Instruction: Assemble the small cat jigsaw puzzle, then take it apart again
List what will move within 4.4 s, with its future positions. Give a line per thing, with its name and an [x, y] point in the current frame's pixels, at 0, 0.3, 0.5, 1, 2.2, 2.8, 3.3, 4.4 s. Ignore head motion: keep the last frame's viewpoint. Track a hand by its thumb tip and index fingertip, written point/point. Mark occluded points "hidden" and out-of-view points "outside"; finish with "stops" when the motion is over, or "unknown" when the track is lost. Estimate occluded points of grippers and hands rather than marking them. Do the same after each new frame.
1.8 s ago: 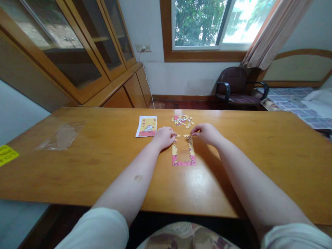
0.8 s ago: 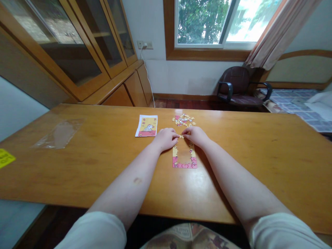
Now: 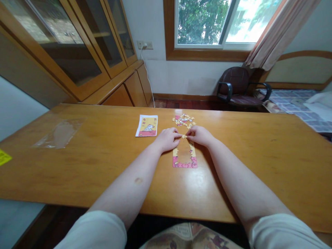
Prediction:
left hand: [179, 140]/[182, 137] [180, 141]/[183, 137] [179, 138]/[182, 136] [179, 139]/[182, 137] [175, 142]/[174, 142] [172, 134]/[173, 135] [165, 135]/[167, 135] [170, 141]/[170, 140]
right hand: [187, 137]/[188, 137] [187, 137]/[188, 137] [188, 135]/[186, 135] [190, 129]/[188, 130] [191, 126]/[191, 131] [191, 126]/[191, 131] [208, 131]/[205, 131] [200, 136]/[198, 135]

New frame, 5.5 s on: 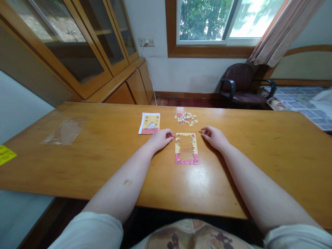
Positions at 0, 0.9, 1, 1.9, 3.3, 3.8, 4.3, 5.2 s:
right hand: [202, 135]/[201, 132] [202, 134]/[201, 135] [202, 134]/[201, 135] [202, 134]/[202, 135] [201, 132]/[202, 136] [194, 139]/[192, 136] [184, 149]/[182, 137] [183, 150]/[180, 138]

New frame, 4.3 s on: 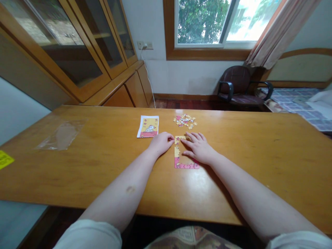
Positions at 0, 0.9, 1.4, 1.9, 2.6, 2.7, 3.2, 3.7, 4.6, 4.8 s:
small yellow puzzle piece: hidden hidden hidden hidden [202, 138] [201, 137] [202, 137] [193, 139] [177, 142] [177, 142]
left hand: [174, 141]/[174, 141] [174, 140]/[175, 140] [174, 140]/[177, 140] [175, 141]/[177, 140] [177, 142]/[177, 139] [176, 142]/[177, 139] [173, 138]/[175, 136] [176, 139]/[178, 140] [175, 150]/[173, 145] [175, 149]/[174, 144]
right hand: [183, 153]/[181, 140] [182, 154]/[179, 141] [181, 157]/[178, 144] [182, 155]/[179, 140] [205, 136]/[204, 135] [202, 138]/[200, 137] [205, 139]/[202, 140] [194, 139]/[192, 139] [179, 145]/[177, 144] [179, 145]/[177, 144]

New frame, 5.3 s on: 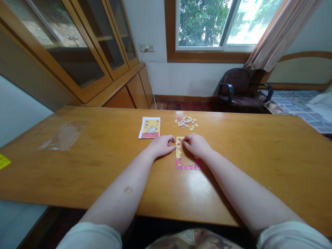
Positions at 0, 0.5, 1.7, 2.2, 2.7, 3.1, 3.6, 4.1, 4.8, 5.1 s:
left hand: [176, 147]/[174, 144] [177, 148]/[175, 144] [175, 146]/[176, 147] [176, 146]/[177, 147] [176, 146]/[177, 147] [176, 147]/[177, 147] [176, 146]/[176, 145] [177, 146]/[177, 144] [176, 166]/[178, 137] [177, 168]/[179, 138]
right hand: [185, 142]/[184, 143] [181, 146]/[181, 145] [183, 146]/[180, 147] [183, 146]/[178, 146] [181, 146]/[180, 146] [182, 144]/[182, 146] [180, 146]/[180, 145] [181, 145]/[180, 145] [196, 164]/[195, 138] [195, 167]/[194, 140]

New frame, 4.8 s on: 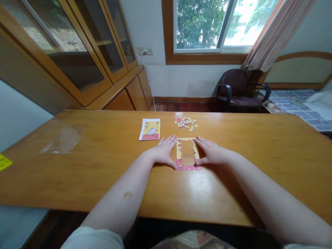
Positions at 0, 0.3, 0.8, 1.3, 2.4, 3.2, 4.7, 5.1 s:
left hand: [177, 167]/[178, 137] [178, 169]/[179, 139] [179, 163]/[178, 139] [178, 161]/[178, 140] [178, 160]/[176, 139] [176, 154]/[181, 145] [180, 161]/[180, 138] [180, 162]/[180, 139]
right hand: [196, 164]/[195, 139] [196, 168]/[194, 141] [198, 161]/[195, 141] [199, 158]/[195, 142] [197, 156]/[196, 141] [197, 157]/[193, 146] [194, 160]/[192, 139] [194, 160]/[191, 141]

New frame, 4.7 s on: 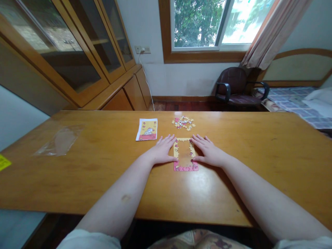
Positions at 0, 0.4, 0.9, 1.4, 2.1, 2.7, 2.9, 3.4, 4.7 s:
left hand: [178, 161]/[178, 138] [178, 162]/[178, 139] [174, 139]/[174, 136] [174, 131]/[177, 127] [174, 132]/[175, 132] [176, 132]/[176, 128] [177, 133]/[176, 125] [174, 130]/[173, 128] [181, 132]/[177, 125]
right hand: [192, 160]/[190, 139] [192, 160]/[189, 140] [196, 137]/[196, 130] [198, 126]/[195, 123] [194, 129]/[190, 129] [186, 134]/[185, 128] [187, 131]/[188, 128] [188, 132]/[187, 130] [180, 132]/[181, 125]

